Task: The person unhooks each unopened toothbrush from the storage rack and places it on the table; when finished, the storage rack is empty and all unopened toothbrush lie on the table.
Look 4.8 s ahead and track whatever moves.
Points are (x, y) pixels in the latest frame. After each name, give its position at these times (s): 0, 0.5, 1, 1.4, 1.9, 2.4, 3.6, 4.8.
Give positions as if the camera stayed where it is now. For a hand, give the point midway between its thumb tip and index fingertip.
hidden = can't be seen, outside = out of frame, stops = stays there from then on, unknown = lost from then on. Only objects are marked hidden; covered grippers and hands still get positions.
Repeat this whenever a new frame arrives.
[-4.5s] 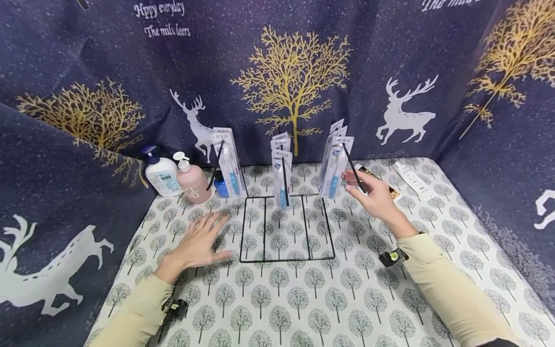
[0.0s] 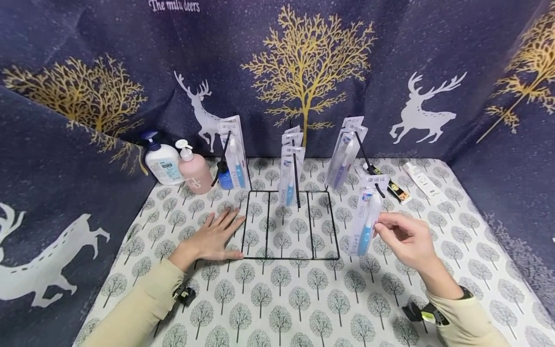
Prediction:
packaged blue toothbrush: (368, 217) (368, 220) (369, 224) (369, 228) (367, 231) (367, 237) (355, 238) (350, 242)
right hand: (377, 227) (377, 229) (377, 232) (376, 235) (373, 237) (373, 244) (362, 237) (354, 237)

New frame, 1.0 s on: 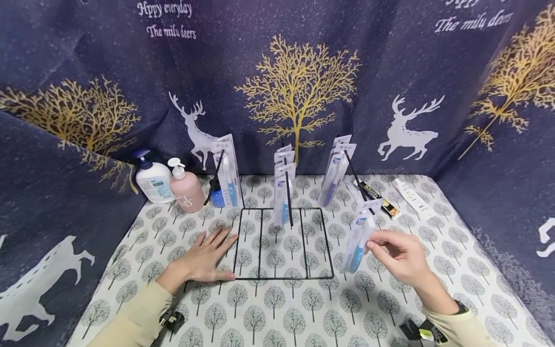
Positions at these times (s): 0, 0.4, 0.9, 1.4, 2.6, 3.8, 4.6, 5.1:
packaged blue toothbrush: (360, 238) (360, 241) (359, 244) (359, 251) (348, 252) (344, 256) stops
right hand: (369, 246) (368, 248) (364, 250) (365, 258) (355, 251) (347, 251) stops

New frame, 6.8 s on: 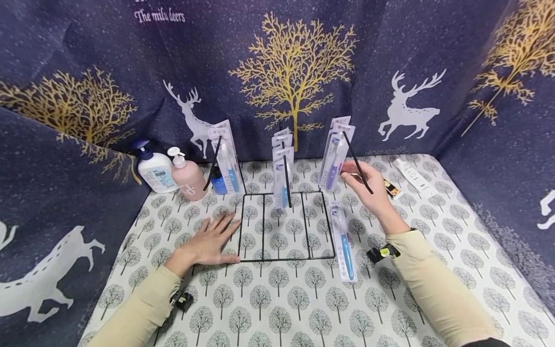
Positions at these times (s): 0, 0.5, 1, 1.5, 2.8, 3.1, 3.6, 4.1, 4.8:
packaged purple toothbrush: (336, 159) (336, 158) (335, 161) (336, 166) (341, 181) (343, 186) (346, 193) (351, 201) (360, 213)
right hand: (343, 170) (339, 165) (339, 166) (346, 163) (354, 178) (357, 184) (360, 191) (366, 200) (373, 213)

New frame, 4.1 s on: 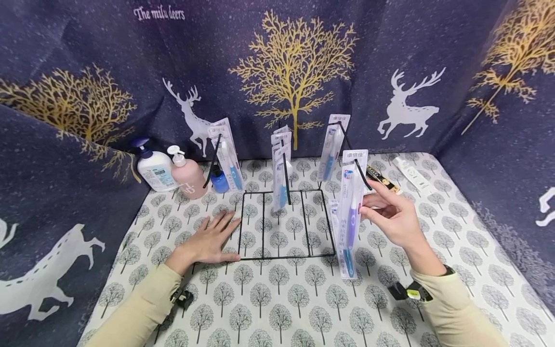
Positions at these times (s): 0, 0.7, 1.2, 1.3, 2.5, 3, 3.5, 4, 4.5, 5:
packaged purple toothbrush: (351, 200) (360, 212) (364, 221) (365, 222) (382, 222) (374, 220) (366, 227) (363, 234) (363, 239) (362, 240)
right hand: (365, 198) (373, 211) (378, 220) (378, 221) (396, 216) (386, 210) (372, 213) (368, 218) (367, 223) (367, 227)

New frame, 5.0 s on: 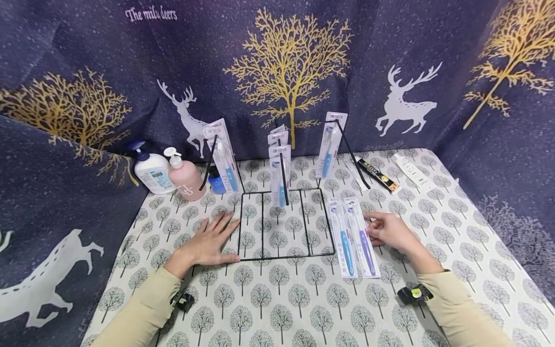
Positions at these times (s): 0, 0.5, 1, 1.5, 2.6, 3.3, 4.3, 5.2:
packaged blue toothbrush: (330, 147) (330, 147) (330, 147) (330, 147) (328, 148) (326, 150) (332, 159) (337, 169)
right hand: (366, 225) (366, 225) (359, 204) (345, 176) (331, 155) (328, 159) (338, 163) (347, 174)

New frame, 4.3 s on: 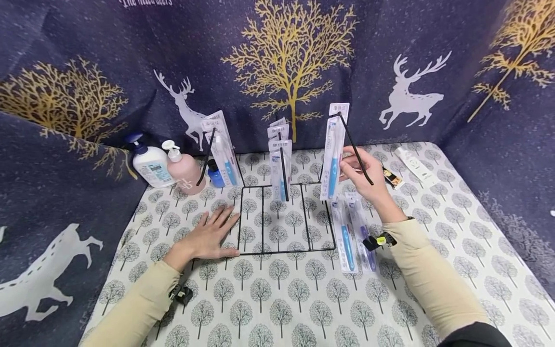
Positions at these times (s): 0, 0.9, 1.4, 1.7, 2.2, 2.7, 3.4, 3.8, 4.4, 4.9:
packaged blue toothbrush: (334, 153) (339, 164) (342, 172) (345, 178) (351, 190) (355, 197) (360, 206) (364, 211) (368, 219) (373, 224)
right hand: (341, 157) (349, 169) (353, 178) (356, 185) (363, 197) (366, 203) (373, 213) (377, 217) (383, 225) (387, 230)

